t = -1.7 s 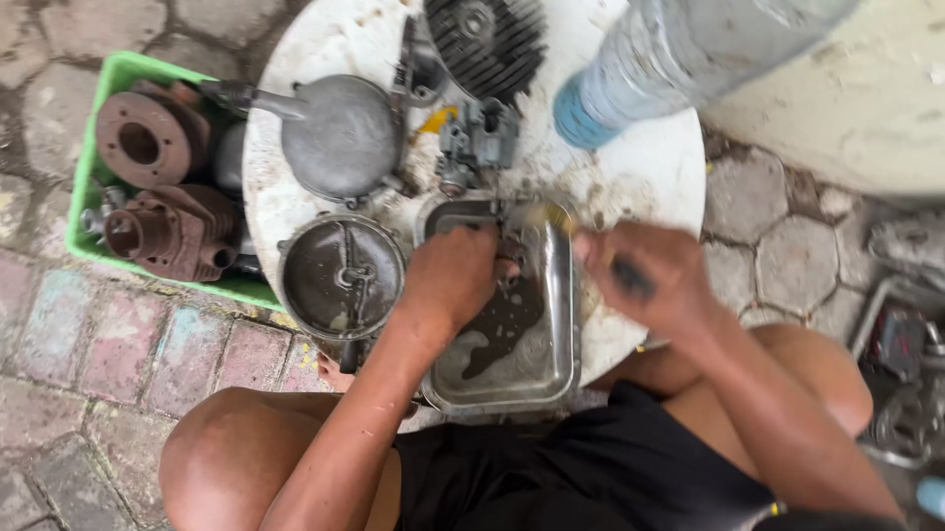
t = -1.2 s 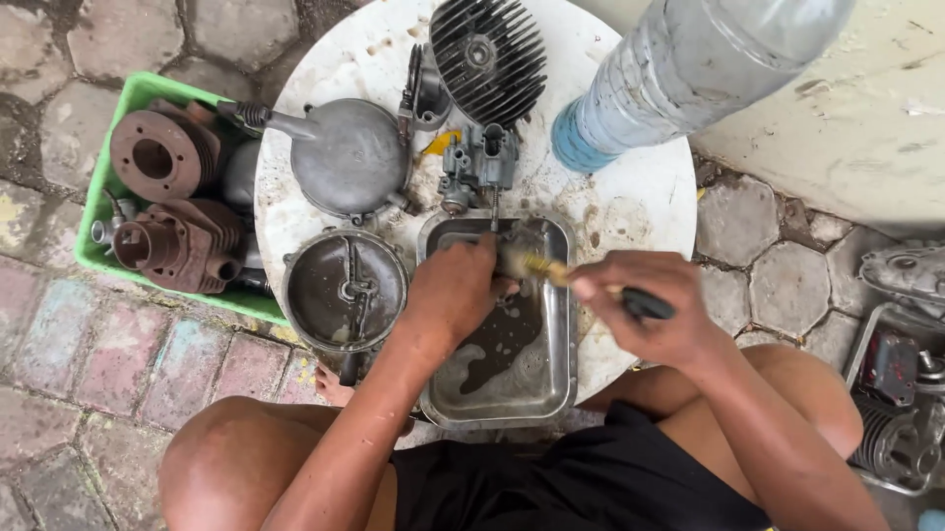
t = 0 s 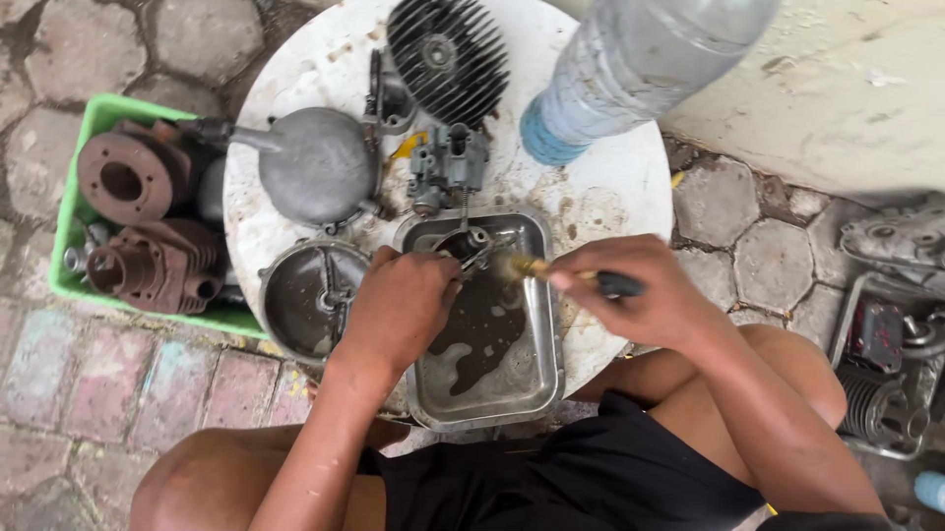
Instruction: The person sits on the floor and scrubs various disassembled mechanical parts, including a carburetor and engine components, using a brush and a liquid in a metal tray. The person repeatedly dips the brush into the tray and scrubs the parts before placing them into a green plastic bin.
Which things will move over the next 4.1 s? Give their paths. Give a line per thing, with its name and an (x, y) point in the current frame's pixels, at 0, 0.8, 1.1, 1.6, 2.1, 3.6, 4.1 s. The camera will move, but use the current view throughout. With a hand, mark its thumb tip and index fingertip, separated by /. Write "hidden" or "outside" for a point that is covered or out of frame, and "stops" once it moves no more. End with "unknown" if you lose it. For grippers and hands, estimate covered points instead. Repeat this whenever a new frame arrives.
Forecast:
black-handled paintbrush: (564, 276) (539, 280) (531, 277) (538, 270) (538, 275) (542, 305) (547, 276)
left hand: (454, 282)/(457, 287) (457, 291)/(458, 290) (457, 291)/(459, 292) (459, 293)/(464, 293) (461, 292)/(464, 290) (439, 282)/(456, 267) (429, 277)/(451, 279)
right hand: (568, 287)/(553, 287) (539, 294)/(529, 296) (530, 289)/(522, 294) (541, 276)/(533, 283) (542, 285)/(537, 294) (542, 312)/(540, 323) (543, 284)/(545, 290)

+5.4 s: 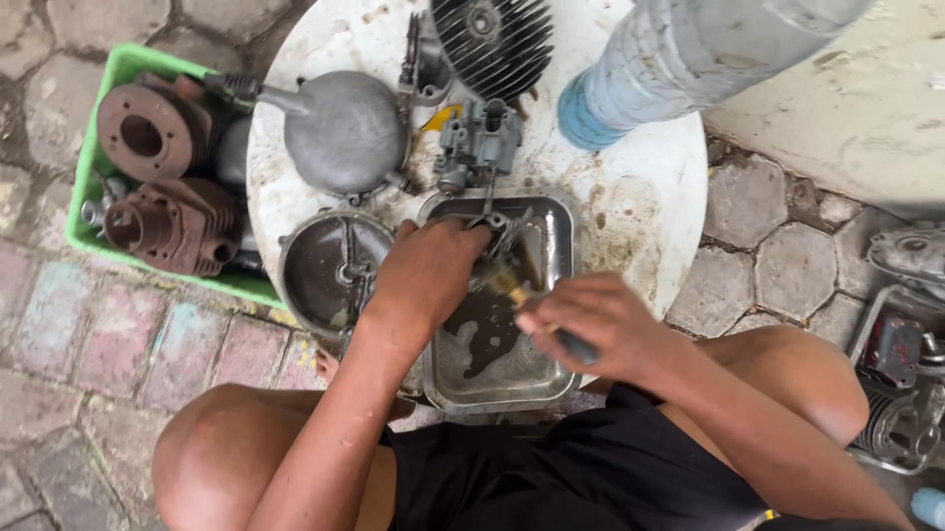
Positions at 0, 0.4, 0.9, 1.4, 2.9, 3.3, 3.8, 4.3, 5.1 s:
black-handled paintbrush: (534, 310) (561, 280) (567, 297) (562, 324) (536, 328) (536, 328) (533, 329) (535, 326) (538, 318)
left hand: (458, 259)/(480, 253) (462, 266)/(479, 263) (469, 273)/(477, 273) (471, 269)/(477, 261) (479, 266)/(466, 269) (478, 266)/(469, 265) (480, 264)/(465, 268) (480, 267)/(472, 263) (459, 268)/(470, 270)
right hand: (532, 329)/(530, 330) (561, 290)/(557, 294) (554, 298)/(560, 310) (541, 332)/(541, 340) (529, 341)/(505, 323) (526, 338)/(508, 326) (524, 339)/(504, 325) (522, 336)/(511, 333) (531, 332)/(535, 338)

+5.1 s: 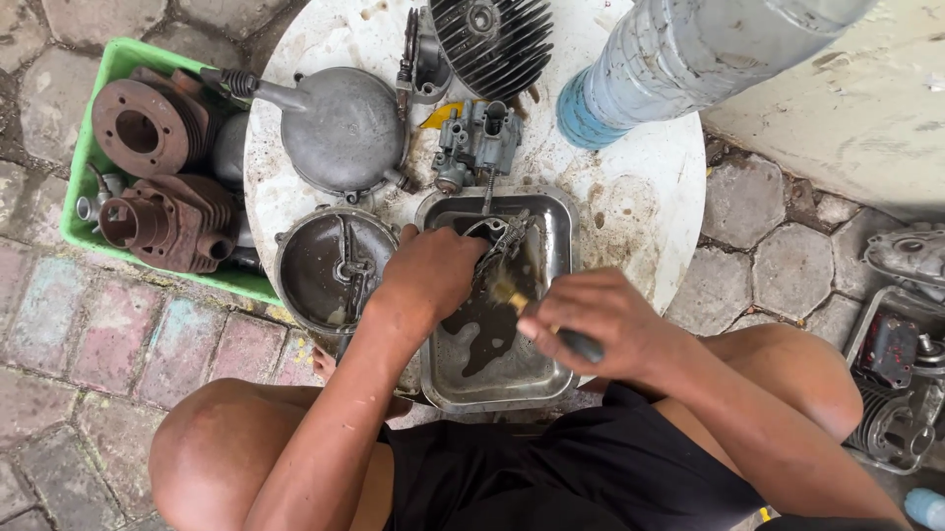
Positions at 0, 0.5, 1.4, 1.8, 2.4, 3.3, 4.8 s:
black-handled paintbrush: (537, 316) (521, 344) (537, 287) (519, 291) (519, 277) (509, 271) (542, 255)
small gray metal engine housing: (490, 243) (490, 242) (489, 273) (488, 270) (481, 273) (480, 273) (492, 275)
left hand: (458, 265)/(469, 267) (456, 257)/(468, 264) (461, 250)/(476, 225) (454, 255)/(473, 236) (463, 272)/(470, 254) (466, 273)/(472, 259) (465, 269)/(480, 257)
right hand: (530, 330)/(534, 335) (515, 356)/(530, 362) (525, 306)/(523, 298) (505, 308)/(504, 299) (502, 285)/(505, 286) (497, 273)/(504, 275) (525, 257)/(525, 264)

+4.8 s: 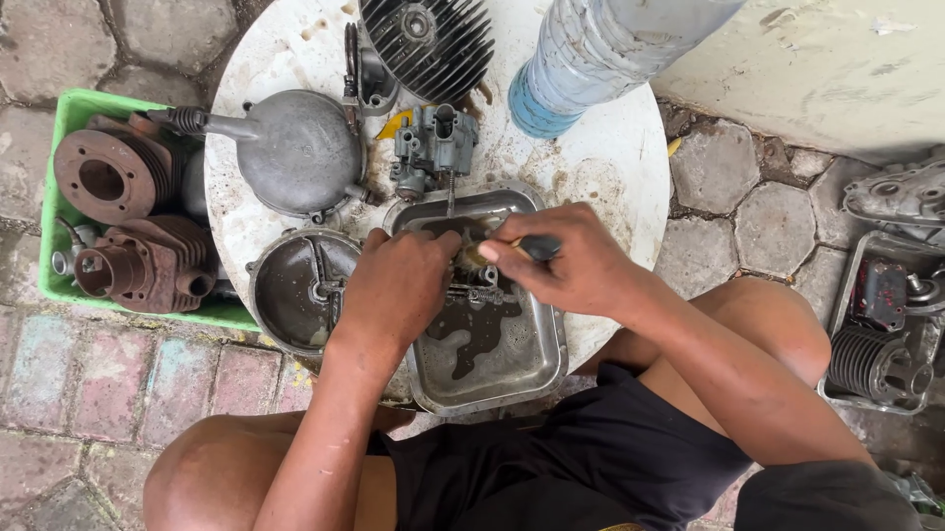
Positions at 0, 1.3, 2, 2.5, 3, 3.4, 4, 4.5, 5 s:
black-handled paintbrush: (505, 249) (510, 269) (482, 290) (481, 292) (484, 286) (483, 291) (485, 290) (489, 268) (541, 248)
left hand: (439, 272)/(452, 259) (422, 265)/(424, 275) (441, 271)/(429, 277) (437, 269)/(427, 277) (428, 277)/(424, 280) (431, 313)/(436, 254) (439, 304)/(453, 250) (446, 308)/(455, 245) (458, 313)/(464, 242)
right hand: (489, 254)/(490, 261) (496, 274)/(498, 282) (472, 308)/(460, 287) (476, 310)/(462, 293) (468, 302)/(462, 289) (475, 306)/(465, 290) (472, 306)/(466, 288) (479, 287)/(474, 273) (526, 253)/(530, 265)

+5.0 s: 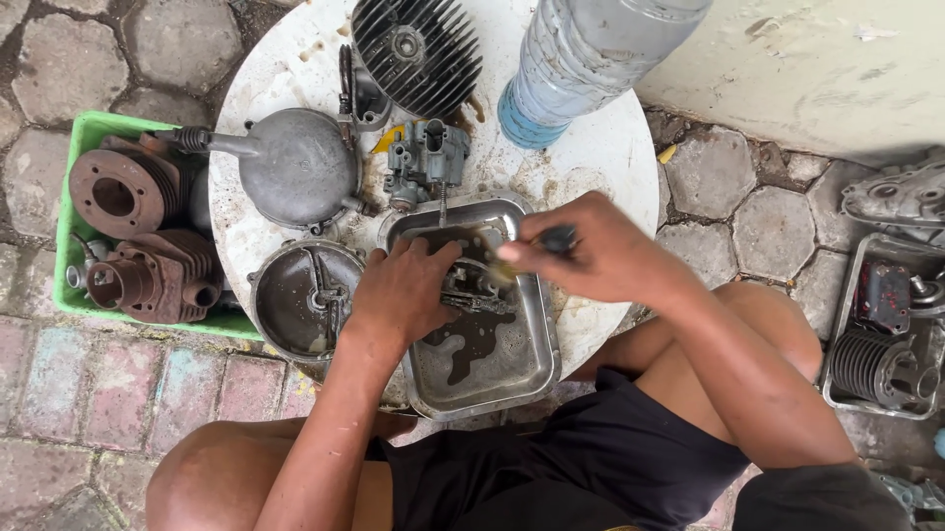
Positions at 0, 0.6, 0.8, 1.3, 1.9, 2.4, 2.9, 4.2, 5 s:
black-handled paintbrush: (526, 254) (551, 292) (544, 304) (510, 312) (510, 307) (520, 302) (546, 293) (514, 308) (521, 291)
small gray metal engine housing: (465, 286) (477, 293) (468, 297) (439, 298) (459, 274) (468, 273) (464, 270) stops
left hand: (452, 319)/(458, 250) (472, 326)/(470, 259) (473, 337)/(456, 283) (432, 340)/(427, 281) (462, 306)/(444, 256) (470, 309)/(453, 247) (460, 303)/(445, 243) (441, 308)/(438, 255) (433, 319)/(435, 257)
right hand: (511, 259)/(516, 270) (531, 310)/(541, 313) (526, 321)/(527, 315) (506, 332)/(508, 316) (499, 325)/(502, 308) (506, 312)/(506, 303) (534, 302)/(525, 306) (504, 321)/(514, 324) (510, 292)/(523, 310)

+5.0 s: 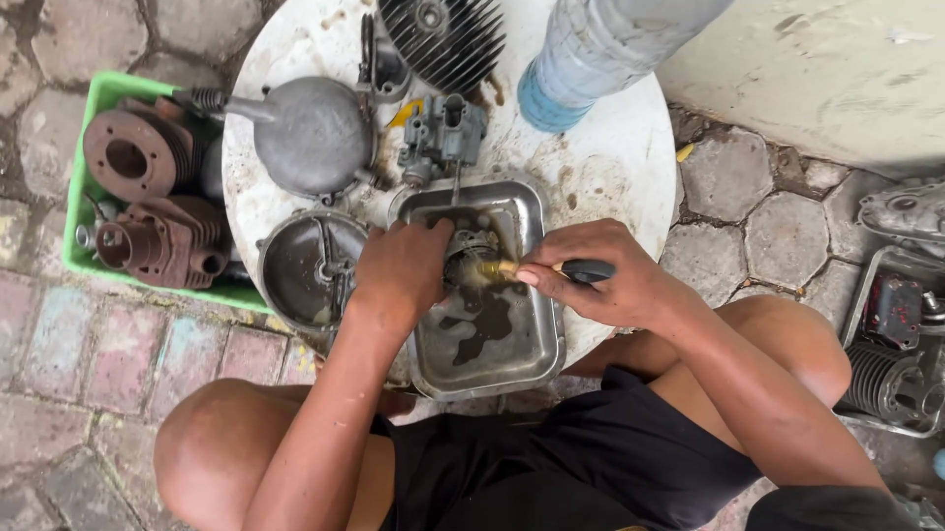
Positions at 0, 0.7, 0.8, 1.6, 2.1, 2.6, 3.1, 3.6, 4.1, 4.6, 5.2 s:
black-handled paintbrush: (532, 270) (522, 266) (522, 256) (527, 257) (539, 242) (521, 261) (561, 237) (573, 221) (543, 245) (518, 260) (502, 287)
left hand: (439, 299)/(444, 237) (436, 297)/(442, 239) (435, 295)/(441, 240) (436, 287)/(444, 237) (443, 295)/(445, 239) (440, 290)/(446, 236) (457, 290)/(451, 238) (464, 274)/(478, 210) (445, 286)/(448, 217) (443, 280)/(435, 222) (441, 280)/(432, 225)
right hand: (520, 270)/(532, 289) (512, 267)/(516, 280) (519, 251)/(518, 267) (519, 243)/(520, 264) (529, 226)/(538, 257) (507, 266)/(517, 277) (542, 228)/(549, 247) (557, 206)/(555, 221) (528, 251)/(540, 261) (510, 279)/(511, 272) (496, 308)/(503, 302)

